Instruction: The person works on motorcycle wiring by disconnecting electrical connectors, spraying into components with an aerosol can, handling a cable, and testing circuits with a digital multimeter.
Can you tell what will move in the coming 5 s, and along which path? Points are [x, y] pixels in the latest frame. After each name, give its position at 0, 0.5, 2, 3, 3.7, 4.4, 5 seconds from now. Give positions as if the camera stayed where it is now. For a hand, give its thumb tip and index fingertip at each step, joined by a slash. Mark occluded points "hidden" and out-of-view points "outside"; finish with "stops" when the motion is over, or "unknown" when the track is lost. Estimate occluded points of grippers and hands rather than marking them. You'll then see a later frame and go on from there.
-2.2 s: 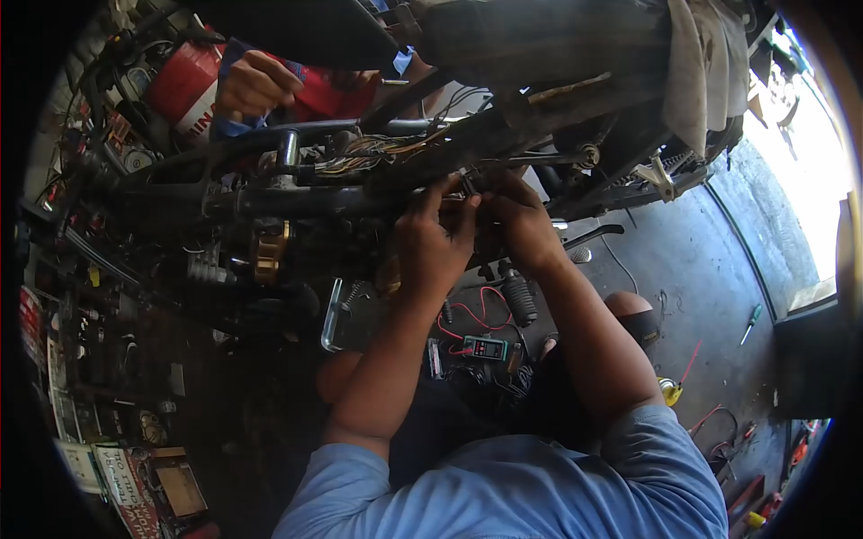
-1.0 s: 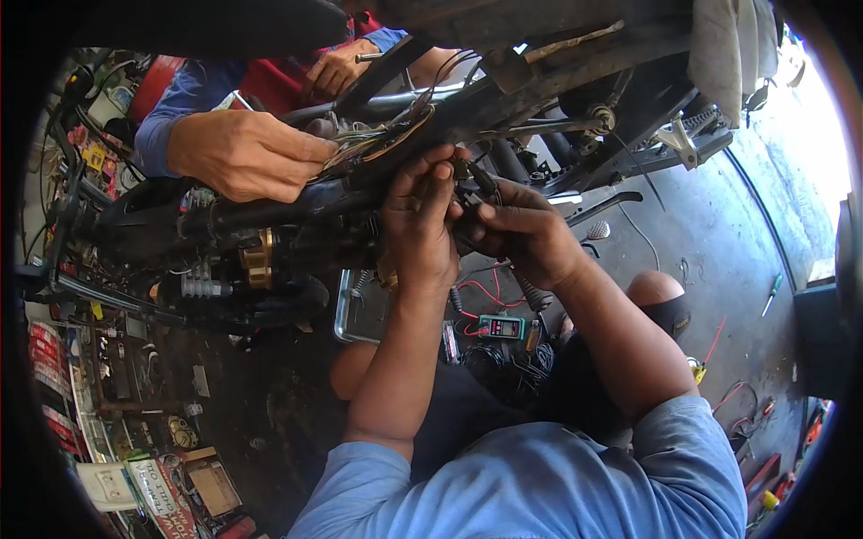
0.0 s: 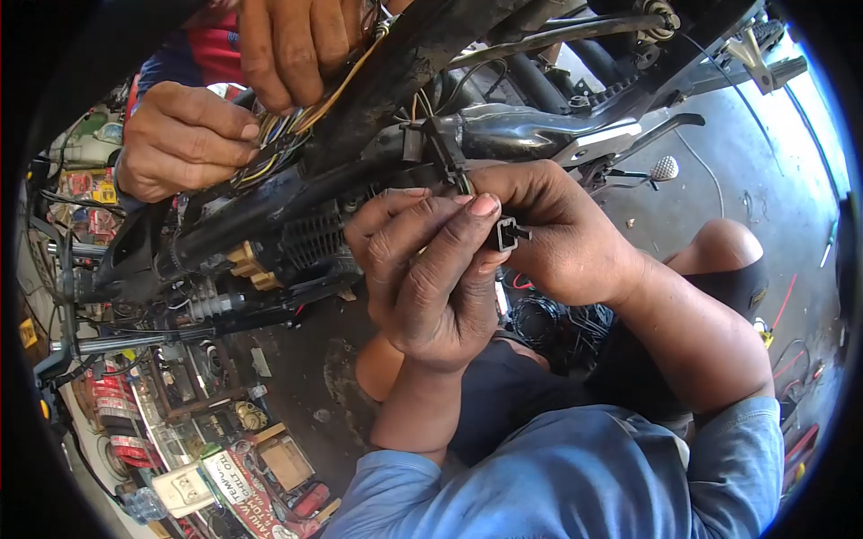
black socket connector with wire lead: [506, 234] [478, 243] [435, 197] [454, 212] [387, 184] [386, 247] [363, 265]
second black socket connector with wire lead: [452, 162] [435, 166] [467, 138] [454, 157] [430, 137] [425, 222] [388, 227]
left hand: [508, 244]/[486, 202] [472, 264]/[453, 202] [408, 217]/[427, 170] [499, 215]/[441, 187] [419, 188]/[421, 190] [425, 241]/[414, 237] [396, 273]/[362, 235]
right hand: [478, 247]/[442, 238] [452, 257]/[437, 242] [479, 151]/[464, 108] [470, 167]/[457, 161] [430, 199]/[425, 171] [456, 97]/[448, 74] [438, 261]/[420, 226]

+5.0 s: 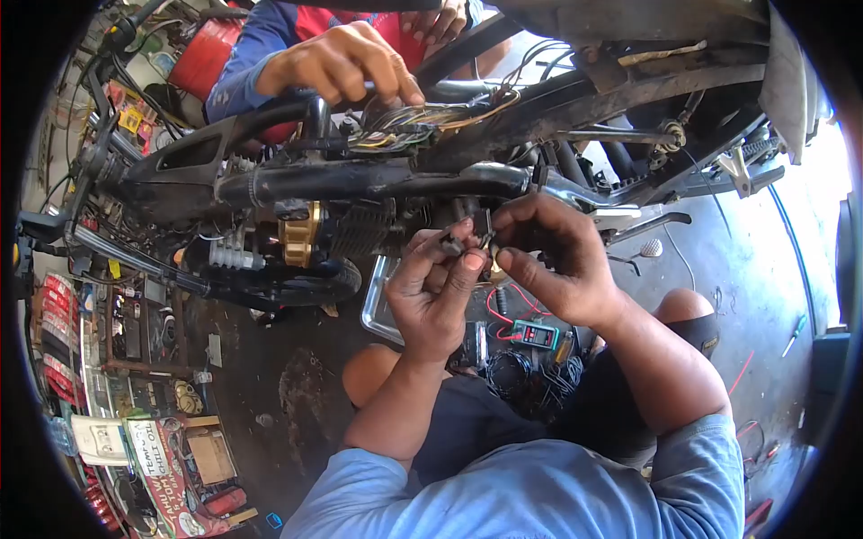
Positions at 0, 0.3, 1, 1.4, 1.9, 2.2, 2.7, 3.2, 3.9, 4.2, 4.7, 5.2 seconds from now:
black socket connector with wire lead: [452, 245] [428, 226] [418, 222] [467, 223] hidden hidden hidden hidden hidden hidden hidden hidden
second black socket connector with wire lead: [483, 222] [460, 202] [435, 205] hidden hidden hidden hidden hidden hidden hidden hidden hidden
left hand: [475, 257]/[459, 223] [458, 246]/[440, 210] [448, 237]/[431, 222] [484, 218]/[483, 217] [469, 199]/[469, 181] [477, 213]/[476, 188] [473, 208]/[475, 189] [478, 200]/[478, 200] [473, 201]/[464, 208] [472, 202]/[465, 203] [471, 218]/[464, 190] [469, 200]/[468, 199]
right hand: [511, 254]/[507, 227] [492, 284]/[483, 254] [480, 290]/[475, 269] [540, 197]/[563, 162] [508, 203]/[523, 181] [505, 200]/[515, 171] [501, 171]/[529, 142] [489, 162]/[524, 130] [521, 165]/[531, 129] [539, 155]/[542, 122] [519, 177]/[529, 150] [513, 170]/[528, 158]

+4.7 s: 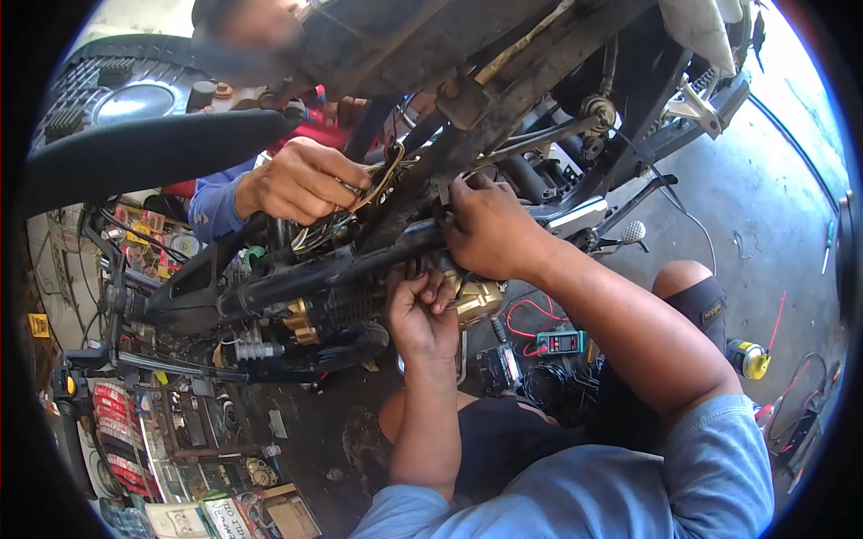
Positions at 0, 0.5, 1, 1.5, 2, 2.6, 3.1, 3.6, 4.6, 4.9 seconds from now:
black socket connector with wire lead: hidden hidden hidden hidden hidden [446, 266] [447, 264] [452, 259] [433, 251] [435, 252]
left hand: [421, 276]/[408, 253] [419, 259]/[417, 258] [421, 262]/[419, 259] [430, 261]/[425, 252] [457, 260]/[434, 231] [462, 275]/[444, 251] [455, 270]/[438, 248] [462, 263]/[444, 243] [441, 261]/[432, 235] [442, 261]/[431, 236]
right hand: [452, 225]/[456, 193] [442, 221]/[457, 201] [439, 214]/[450, 205] [471, 199]/[476, 181] [472, 261]/[459, 236] [438, 206]/[448, 169] [447, 208]/[456, 164] [454, 189]/[443, 167] [463, 217]/[446, 193] [452, 224]/[447, 189]

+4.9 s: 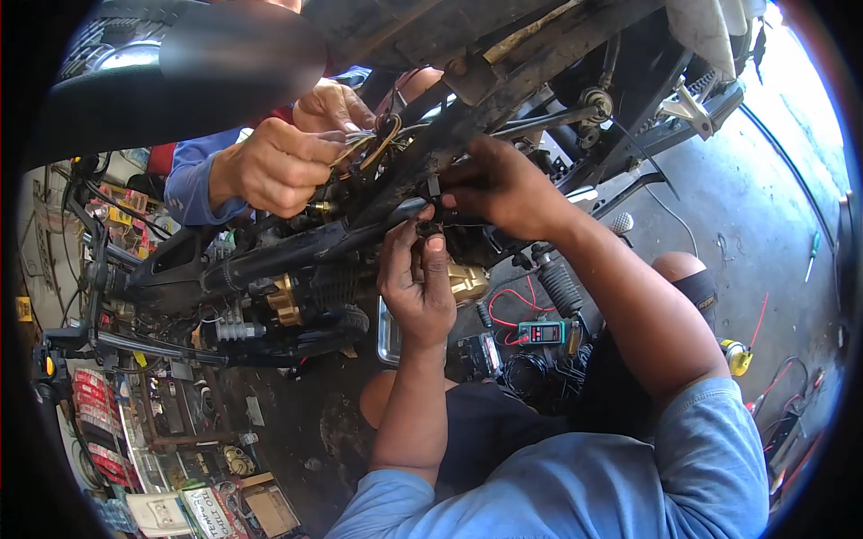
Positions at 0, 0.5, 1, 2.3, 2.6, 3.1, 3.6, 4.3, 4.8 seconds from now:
black socket connector with wire lead: [429, 229] [426, 231] [402, 237] [411, 245] [412, 244] [443, 254] [427, 237] [423, 219] [422, 215]
black two-pin plug connector: [434, 187] [436, 183] [439, 184] [435, 213] [437, 218] [442, 217] [439, 198] [437, 191] [440, 190]
left hand: [436, 238]/[426, 213] [434, 244]/[412, 226] [394, 248]/[384, 228] [417, 255]/[401, 232] [419, 253]/[400, 232] [450, 255]/[437, 243] [435, 245]/[415, 228] [433, 228]/[411, 210] [425, 227]/[409, 204]
right hand: [448, 201]/[444, 167] [443, 206]/[429, 155] [445, 205]/[431, 158] [440, 198]/[442, 177] [446, 205]/[444, 185] [449, 199]/[447, 186] [452, 192]/[447, 181] [455, 182]/[444, 178] [455, 183]/[446, 180]

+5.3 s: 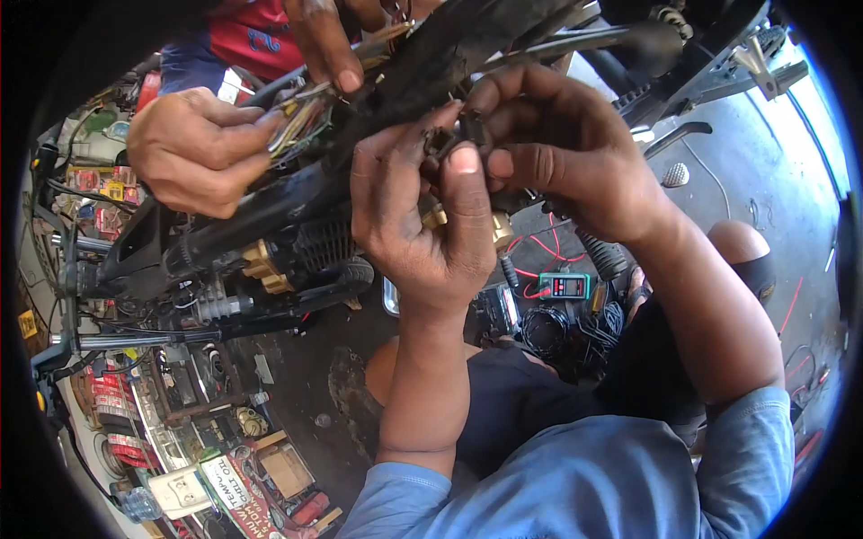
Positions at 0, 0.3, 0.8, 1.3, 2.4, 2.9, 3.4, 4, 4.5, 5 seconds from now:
black two-pin plug connector: [472, 124] [480, 119] [472, 114] [479, 108] [489, 109] [483, 114] [486, 95] [490, 92] [487, 97] hidden
left hand: [454, 147]/[445, 110] [464, 147]/[445, 102] [459, 148]/[433, 101] [474, 147]/[443, 97] [454, 107]/[458, 92] [488, 98]/[434, 90] [455, 97]/[425, 91] [486, 97]/[431, 94] [498, 101]/[442, 97] [501, 95]/[451, 91]
right hand: [495, 150]/[474, 111] [494, 135]/[472, 100] [486, 126]/[468, 101] [488, 122]/[467, 104] [518, 123]/[505, 87] [504, 131]/[498, 79] [506, 123]/[501, 80] [503, 120]/[503, 84] [504, 119]/[503, 91] [550, 130]/[560, 43]

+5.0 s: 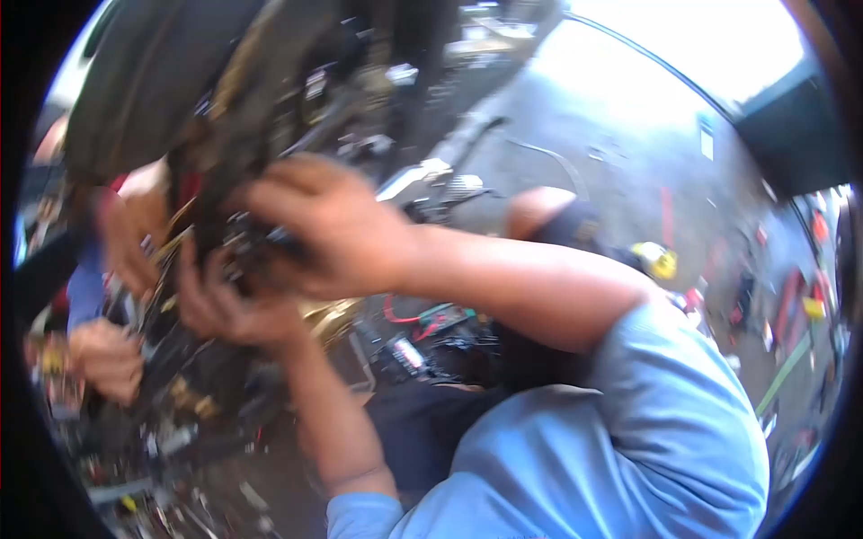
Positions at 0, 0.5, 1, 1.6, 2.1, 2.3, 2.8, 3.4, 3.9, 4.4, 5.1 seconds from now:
aerosol can with red cap and straw: [693, 299] [693, 299] [673, 297] [670, 426] [461, 443] [456, 447] [473, 413] [450, 445] stops
left hand: [244, 242]/[224, 248] [229, 240]/[218, 239] [240, 245]/[230, 241] [234, 260]/[213, 258] stops
right hand: [273, 252]/[243, 204] [740, 181]/[743, 173] [669, 291]/[680, 293] [698, 427]/[765, 265] [442, 421]/[408, 493] [436, 424]/[394, 497] [449, 401]/[432, 432] [431, 422]/[391, 485] [433, 423]/[399, 485] [431, 422]/[398, 486] [431, 423]/[396, 491]

